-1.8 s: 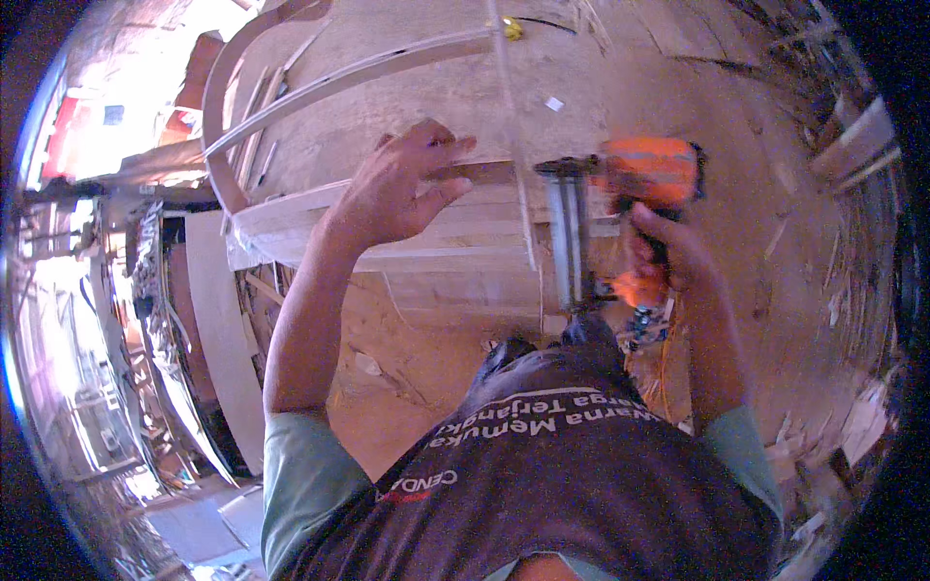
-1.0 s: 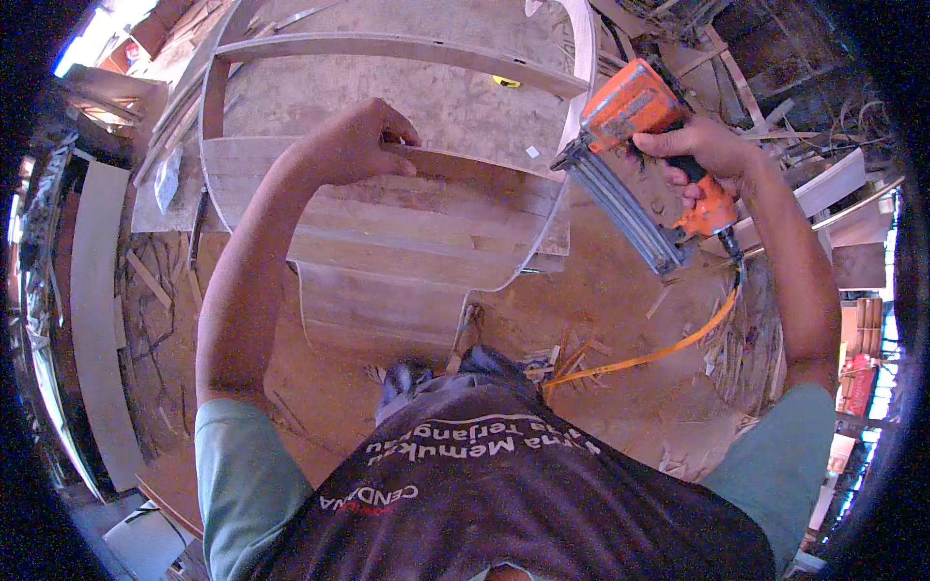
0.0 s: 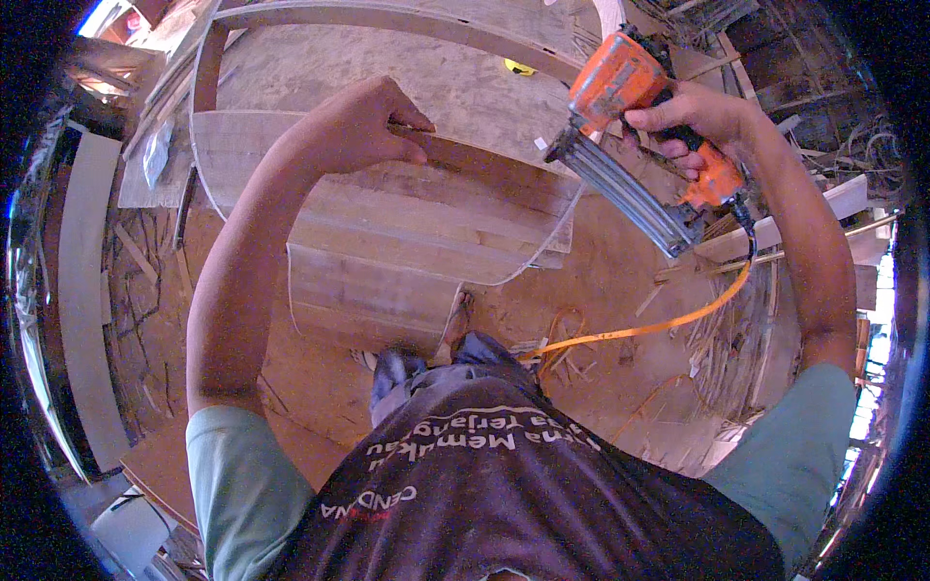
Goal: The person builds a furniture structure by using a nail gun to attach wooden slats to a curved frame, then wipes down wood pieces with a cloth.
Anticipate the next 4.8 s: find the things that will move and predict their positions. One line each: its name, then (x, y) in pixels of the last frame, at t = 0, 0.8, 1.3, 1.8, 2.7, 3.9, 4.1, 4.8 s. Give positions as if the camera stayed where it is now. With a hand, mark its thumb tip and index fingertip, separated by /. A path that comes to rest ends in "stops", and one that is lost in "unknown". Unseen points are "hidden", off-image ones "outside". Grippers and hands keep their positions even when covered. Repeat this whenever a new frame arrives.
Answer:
orange pneumatic nail gun: (636, 131) (610, 113) (554, 79) (527, 75) (534, 90) (561, 424) (548, 432) (460, 478)
left hand: (416, 161)/(428, 131) (422, 162)/(427, 133) (353, 148)/(355, 130) (359, 138)/(359, 118) (360, 138)/(365, 126) (184, 308)/(186, 297) (183, 314)/(185, 302) (210, 118)/(227, 115)
right hand: (628, 122)/(639, 139) (600, 110)/(614, 127) (546, 74)/(566, 99) (509, 63)/(536, 88) (515, 67)/(544, 85) (550, 428)/(562, 430) (531, 432)/(544, 428) (442, 470)/(475, 473)

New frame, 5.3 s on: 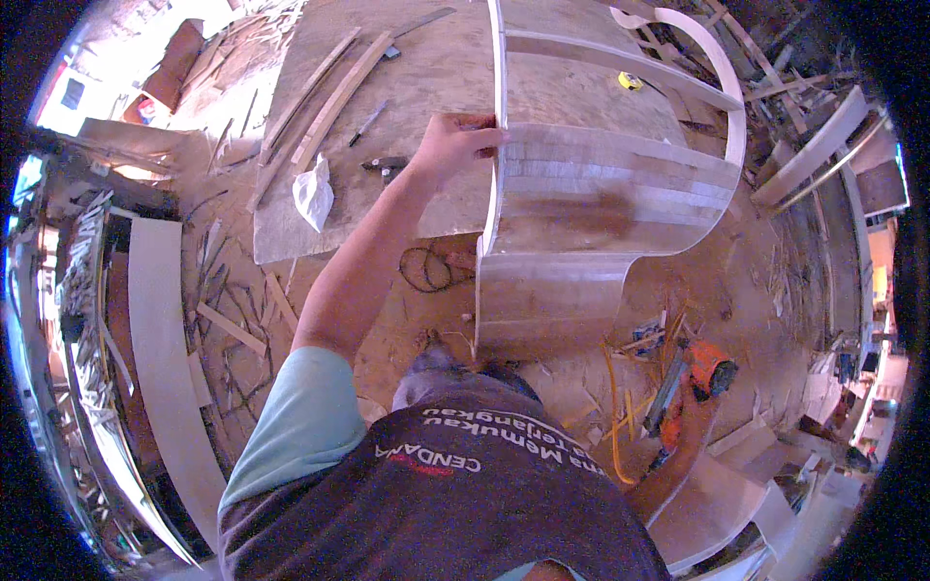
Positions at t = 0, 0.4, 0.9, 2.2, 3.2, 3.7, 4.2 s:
orange pneumatic nail gun: (697, 382) (708, 365) (693, 353) (714, 114) (692, 103) (659, 94) (659, 86)
left hand: (504, 134)/(506, 128) (499, 133)/(500, 127) (506, 143)/(506, 136) (573, 163)/(574, 154) (583, 166)/(585, 156) (579, 163)/(582, 155) (582, 155)/(589, 137)
right hand: (688, 373)/(700, 369) (698, 362)/(710, 358) (679, 348)/(686, 351) (700, 112)/(718, 126) (684, 104)/(704, 113) (656, 94)/(680, 101) (658, 87)/(676, 94)

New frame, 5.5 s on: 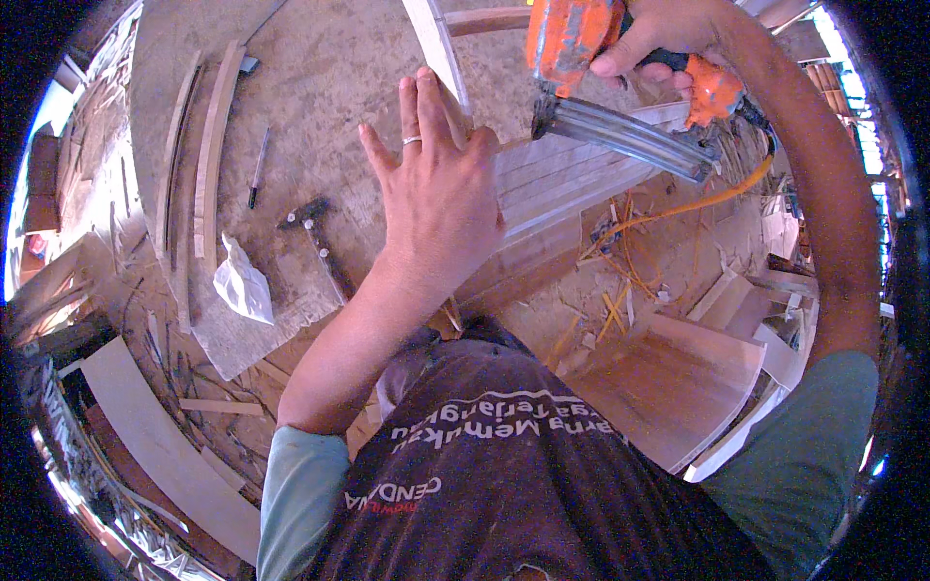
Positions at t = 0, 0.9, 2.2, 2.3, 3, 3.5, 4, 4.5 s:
orange pneumatic nail gun: (603, 70) (570, 73) (471, 361) (455, 360) (380, 244) (382, 238) (382, 241) (386, 232)
left hand: (474, 188)/(474, 145) (444, 227)/(379, 120) (443, 360)/(447, 322) (421, 349)/(428, 306) (346, 213)/(367, 176) (353, 209)/(368, 171) (352, 221)/(356, 162) (358, 220)/(363, 164)
right hand: (598, 67)/(623, 73) (564, 73)/(604, 68) (466, 416)/(495, 359) (449, 411)/(486, 356) (355, 306)/(411, 246) (354, 298)/(414, 240) (359, 304)/(414, 247) (368, 298)/(418, 246)

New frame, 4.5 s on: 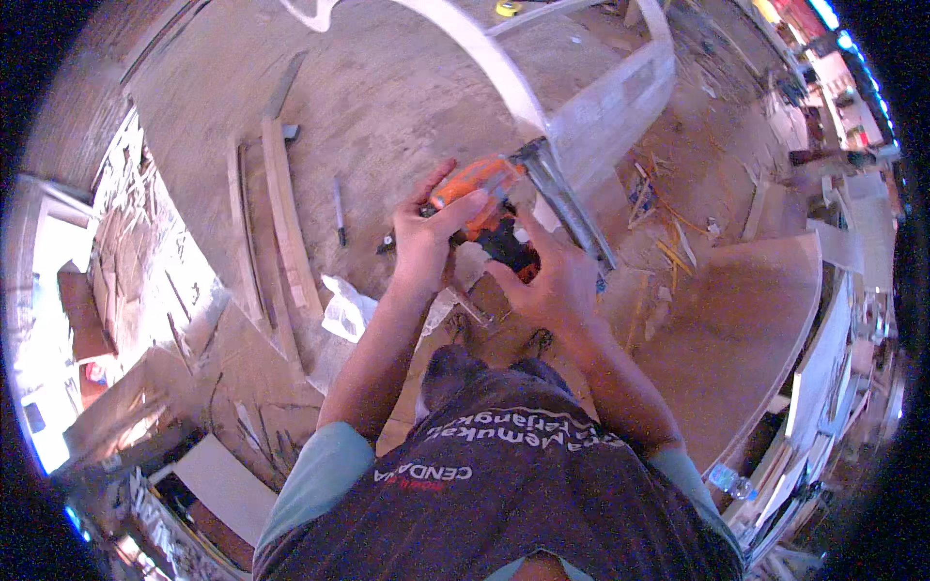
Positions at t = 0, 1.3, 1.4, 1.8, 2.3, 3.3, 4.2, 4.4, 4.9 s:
orange pneumatic nail gun: (491, 211) (443, 184) (467, 195) stops
thin wooden slat: (270, 261) (270, 261) (260, 245) (262, 326) (250, 455) (296, 488) (331, 472) stops
white cloth-like bag: (346, 309) (346, 309) (346, 309) (354, 315) (436, 288) (511, 320) (490, 444) (490, 452) (507, 441)
left hand: (477, 196)/(453, 164) (293, 300)/(284, 303) (290, 302)/(284, 305) (279, 357)/(282, 346) (298, 432)/(276, 421) (312, 466)/(298, 452) (348, 443)/(342, 436) (350, 444)/(342, 431) (357, 442)/(347, 428)
right hand: (496, 266)/(524, 210) (437, 239)/(437, 207) (415, 269)/(414, 239) (345, 315)/(360, 276) (447, 267)/(434, 265) (510, 303)/(497, 286) (446, 424)/(446, 392) (441, 431)/(445, 403) (457, 426)/(458, 395)

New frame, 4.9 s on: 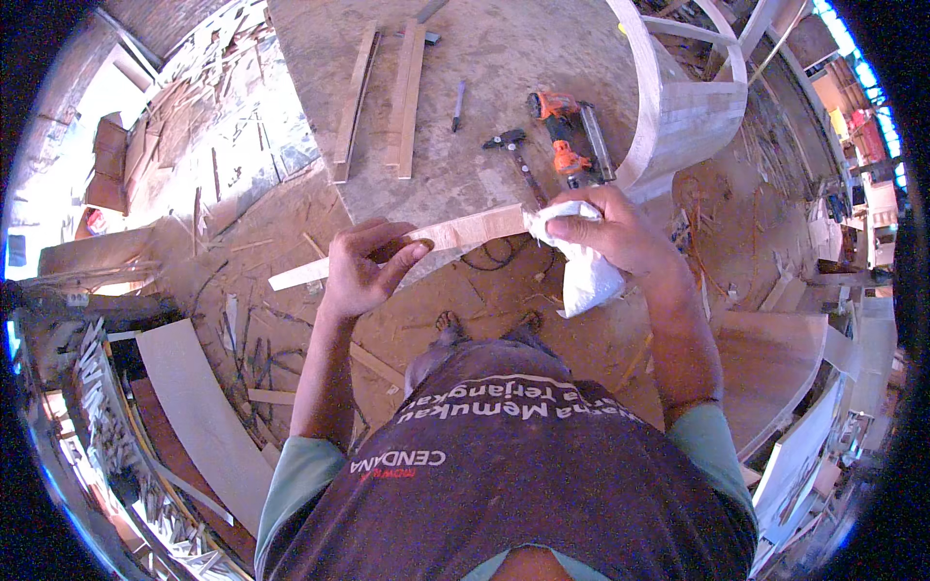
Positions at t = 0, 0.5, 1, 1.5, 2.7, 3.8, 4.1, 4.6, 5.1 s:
thin wooden slat: (410, 244) (376, 207) (424, 198) (433, 195) (438, 174) (405, 127) (395, 135) (373, 145) (308, 151)
white cloth-like bag: (584, 261) (570, 240) (528, 177) (517, 163) (483, 228) (461, 268) (461, 275) (470, 279) (510, 286)
left hand: (423, 249)/(416, 236) (369, 220)/(379, 206) (413, 204)/(420, 174) (420, 202)/(428, 174) (421, 177)/(433, 152) (368, 85)/(384, 59) (345, 70)/(359, 44) (285, 53)/(307, 38) (206, 115)/(217, 107)
right hand: (547, 230)/(545, 220) (560, 197)/(552, 189) (528, 120)/(518, 116) (520, 93)/(506, 99) (465, 176)/(469, 171) (433, 234)/(446, 229) (433, 249)/(448, 237) (445, 264)/(454, 250) (487, 266)/(492, 257)

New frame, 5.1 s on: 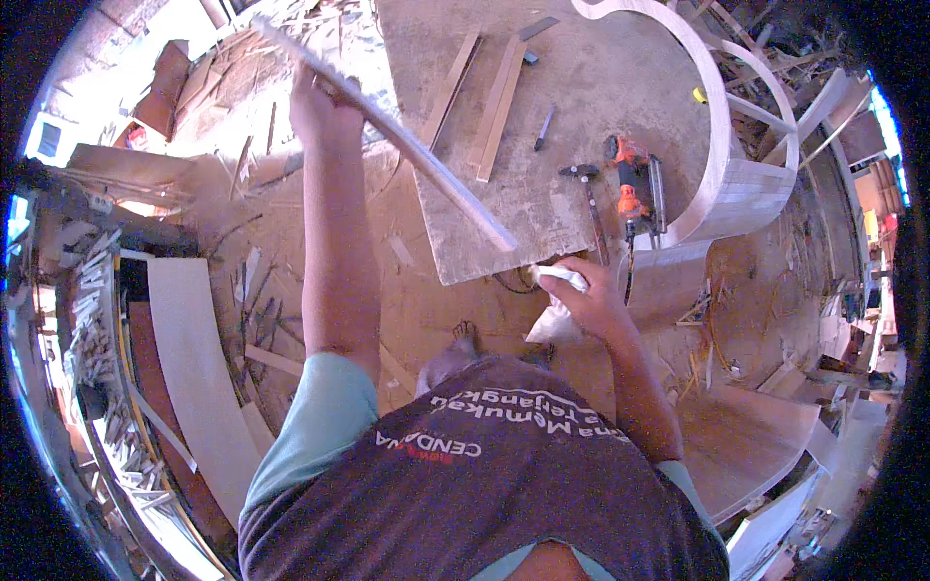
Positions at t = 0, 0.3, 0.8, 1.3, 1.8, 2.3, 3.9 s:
orange pneumatic nail gun: (632, 177) (632, 177) (632, 177) (632, 177) (631, 165) (646, 187) (800, 329)
thin wooden slat: (389, 131) (389, 156) (395, 166) (274, 200) (319, 271) (372, 283) (745, 247)
white cloth-like bag: (557, 305) (544, 275) (523, 269) (517, 203) (526, 198) stops
left hand: (303, 64)/(316, 59) (296, 114)/(306, 111) (312, 127)/(323, 117) (225, 165)/(222, 158) (317, 237)/(300, 232) (375, 247)/(354, 239) (749, 246)/(743, 232)
right hand: (543, 281)/(548, 275) (541, 241)/(542, 237) (515, 242)/(519, 231) (525, 173)/(542, 158) (603, 190)/(617, 180) (633, 226)/(647, 203) (795, 355)/(802, 339)

